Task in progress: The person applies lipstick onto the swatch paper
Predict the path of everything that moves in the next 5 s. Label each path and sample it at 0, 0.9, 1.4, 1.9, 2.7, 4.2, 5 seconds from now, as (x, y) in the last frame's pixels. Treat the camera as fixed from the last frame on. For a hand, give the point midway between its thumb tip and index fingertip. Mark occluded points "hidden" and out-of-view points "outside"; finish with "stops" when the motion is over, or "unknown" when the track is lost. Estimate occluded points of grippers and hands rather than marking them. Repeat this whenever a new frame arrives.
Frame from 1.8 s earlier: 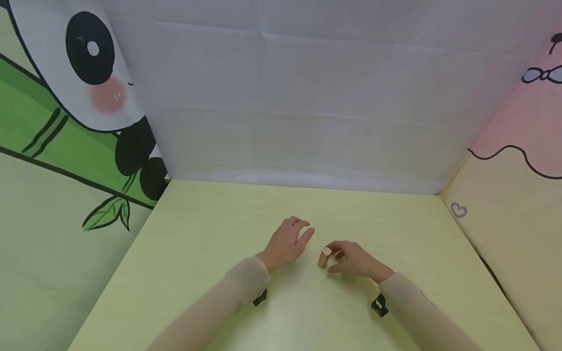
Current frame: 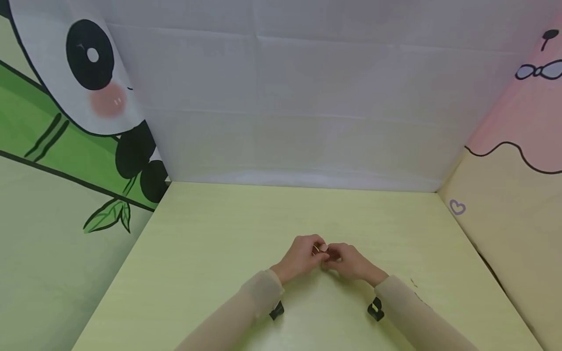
rose-gold lipstick cap: (322, 249) (317, 238) (315, 239) (314, 246) (322, 256) (320, 263) (320, 263)
left hand: (319, 252) (318, 237) (310, 239) (310, 245) (314, 256) (317, 246) (312, 240)
right hand: (314, 260) (318, 261) (320, 260) (323, 261) (328, 260) (322, 253) (314, 250)

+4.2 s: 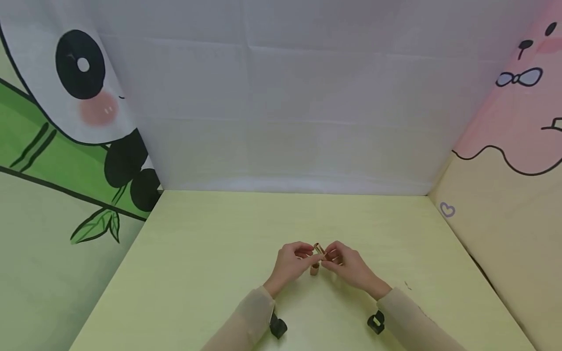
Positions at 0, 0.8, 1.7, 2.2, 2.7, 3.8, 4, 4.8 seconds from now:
left hand: (310, 251) (304, 245) (302, 245) stops
right hand: (315, 258) (306, 255) (309, 258) (307, 256) (307, 256) (308, 252) stops

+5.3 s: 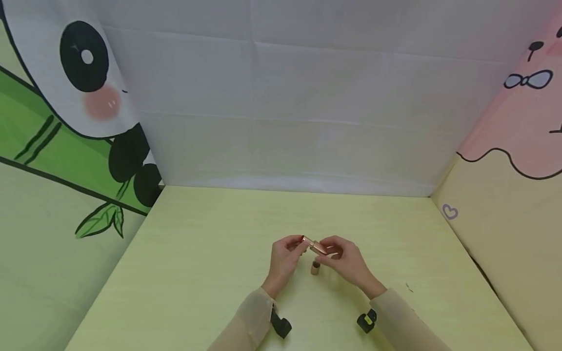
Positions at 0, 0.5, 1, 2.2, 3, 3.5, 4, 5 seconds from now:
rose-gold lipstick tube: (317, 247) (317, 247) (318, 248) (320, 244) (313, 253) (308, 259) (305, 261) (302, 260)
left hand: (300, 239) (300, 240) (299, 240) (290, 257) (277, 271) (276, 274) (277, 274) (281, 269)
right hand: (309, 250) (311, 251) (310, 250) (311, 242) (302, 252) (296, 257) (292, 261) (288, 261)

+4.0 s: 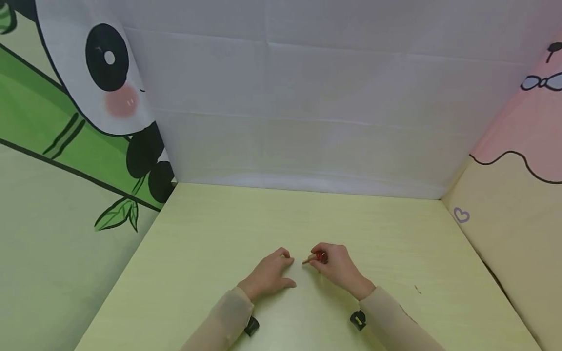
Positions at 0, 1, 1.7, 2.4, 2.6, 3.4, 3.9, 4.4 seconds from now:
rose-gold lipstick tube: (315, 257) (312, 257) (314, 261) (326, 251) (327, 249) (323, 251) (321, 254) (317, 251)
left hand: (287, 270) (290, 265) (286, 270) (289, 263) (298, 257) (307, 243) stops
right hand: (302, 257) (298, 258) (302, 260) (316, 251) (316, 248) (314, 250) (313, 253) (310, 253)

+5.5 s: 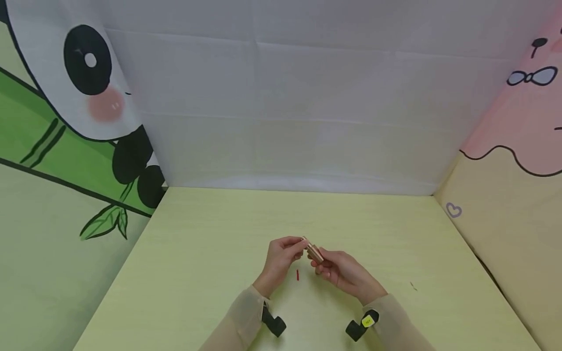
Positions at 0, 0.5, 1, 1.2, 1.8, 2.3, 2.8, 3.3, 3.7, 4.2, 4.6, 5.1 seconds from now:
rose-gold lipstick tube: (314, 253) (311, 251) (315, 253) (315, 250) (313, 250) (313, 250) (322, 246) (327, 247) (329, 250) (331, 251) stops
rose-gold lipstick cap: (319, 269) (319, 269) (319, 269) (319, 269) (319, 269) (319, 269) (319, 269) (319, 269) (321, 266) (321, 265) (318, 261) (314, 256)
left hand: (299, 241) (300, 241) (301, 242) (300, 241) (298, 240) (298, 239) (305, 246) (313, 260) (315, 266) (315, 265) (313, 262) (310, 258)
right hand: (306, 252) (305, 254) (306, 256) (305, 251) (305, 249) (306, 250) (315, 247) (321, 248) (324, 250) (325, 251) stops

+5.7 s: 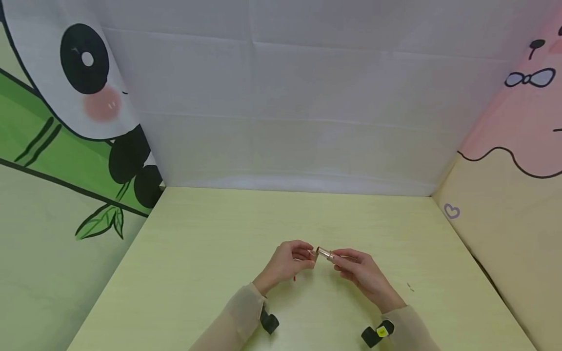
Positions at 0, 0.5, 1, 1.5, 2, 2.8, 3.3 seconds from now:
rose-gold lipstick tube: (329, 255) (330, 256) (326, 259) (325, 261) (324, 261) (321, 264) (320, 268)
rose-gold lipstick cap: (311, 255) (311, 254) (310, 256) (312, 258) (314, 256) (322, 256) (321, 261)
right hand: (324, 255) (324, 255) (322, 257) (316, 259) (314, 260) (310, 265) (309, 270)

